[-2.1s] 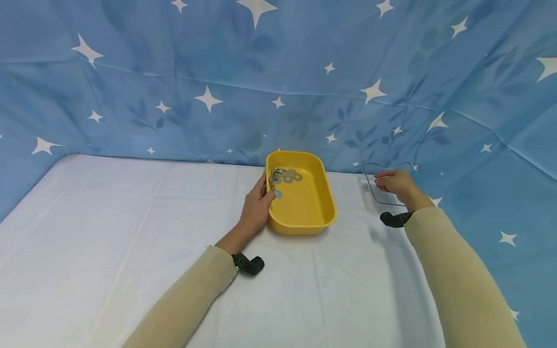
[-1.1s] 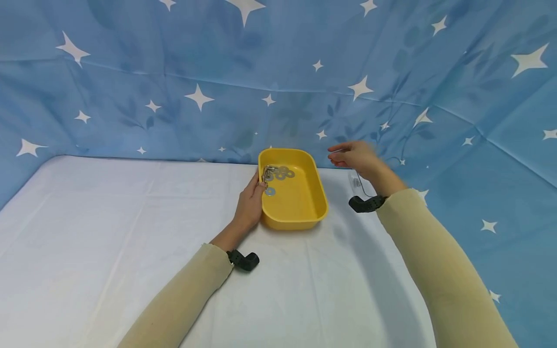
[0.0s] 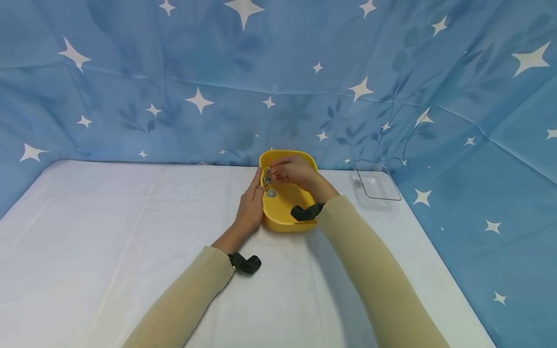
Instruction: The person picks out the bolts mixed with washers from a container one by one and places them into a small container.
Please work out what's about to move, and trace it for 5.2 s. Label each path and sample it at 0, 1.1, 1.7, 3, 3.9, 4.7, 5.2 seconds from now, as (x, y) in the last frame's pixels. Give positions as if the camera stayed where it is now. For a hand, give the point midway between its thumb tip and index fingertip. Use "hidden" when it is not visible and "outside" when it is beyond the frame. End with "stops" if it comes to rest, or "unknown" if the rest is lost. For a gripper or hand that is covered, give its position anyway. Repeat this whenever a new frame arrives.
small metal bolt: (265, 181) hidden hidden (265, 182) (266, 181) (278, 173) (307, 165)
right hand: (276, 169) (271, 178) (269, 178) (269, 175) (268, 178) (281, 173) (310, 165)

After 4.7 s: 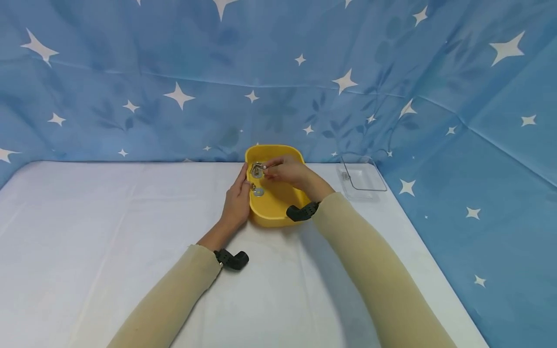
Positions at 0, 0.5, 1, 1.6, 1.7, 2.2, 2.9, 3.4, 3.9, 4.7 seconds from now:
small metal bolt: (265, 168) (293, 160) (322, 163) (352, 165) (354, 165) (357, 168) (354, 176) stops
right hand: (268, 169) (297, 160) (326, 161) (355, 164) (357, 164) (360, 167) (357, 176) (357, 177) (359, 175) (332, 152)

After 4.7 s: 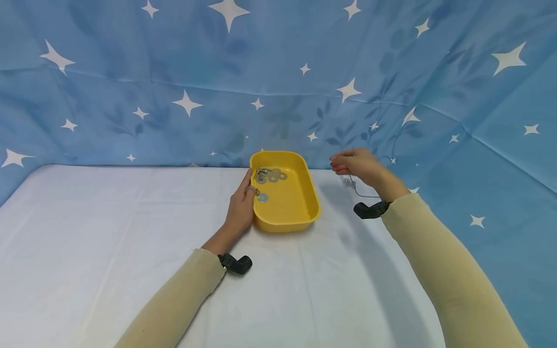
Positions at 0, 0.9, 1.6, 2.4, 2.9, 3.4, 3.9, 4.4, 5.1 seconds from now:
small metal bolt: (258, 192) (258, 192) (258, 192) (258, 193) (258, 192) (268, 187) (294, 177) (328, 176) (358, 176)
right hand: (336, 158) (285, 181) (267, 184) (261, 186) (259, 190) (271, 185) (298, 175) (331, 175) (361, 172)

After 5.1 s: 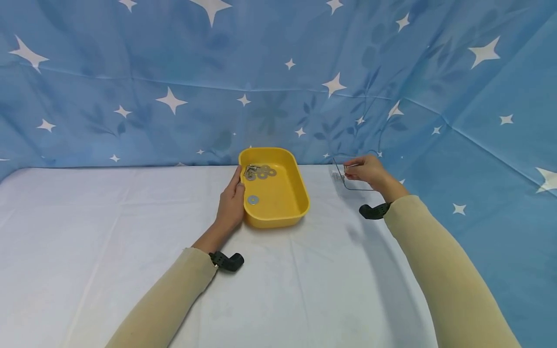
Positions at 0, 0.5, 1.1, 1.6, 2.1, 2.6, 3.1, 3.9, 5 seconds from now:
right hand: (348, 167) (352, 171) (351, 175) (350, 176) (349, 176) (350, 169) (333, 160) (289, 160) (255, 168)

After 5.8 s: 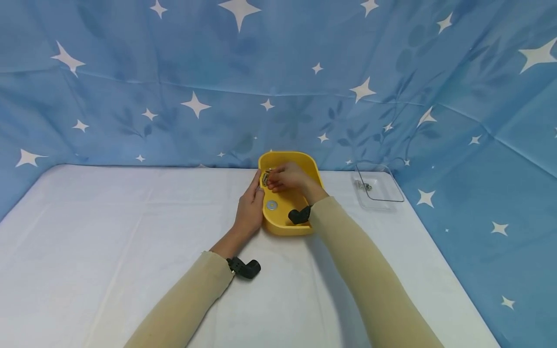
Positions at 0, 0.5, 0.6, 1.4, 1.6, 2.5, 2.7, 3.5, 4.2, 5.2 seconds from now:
small metal bolt: (267, 175) (268, 176) (269, 176) (268, 176) (268, 175) (269, 174) (271, 173) (295, 165) (351, 165) (370, 184)
right hand: (271, 178) (269, 182) (269, 182) (268, 185) (269, 185) (271, 176) (273, 172) (300, 163) (354, 163) (374, 184)

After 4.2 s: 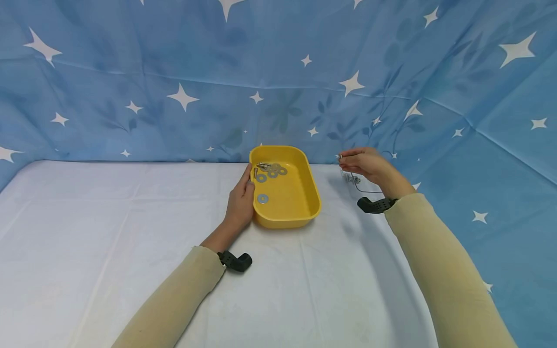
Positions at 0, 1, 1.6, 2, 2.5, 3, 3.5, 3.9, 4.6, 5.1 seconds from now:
small metal bolt: (340, 159) (359, 178) stops
right hand: (344, 157) (363, 177) (361, 180) (361, 180) (362, 181) (363, 177) (347, 159) (314, 155) (270, 165) (264, 165)

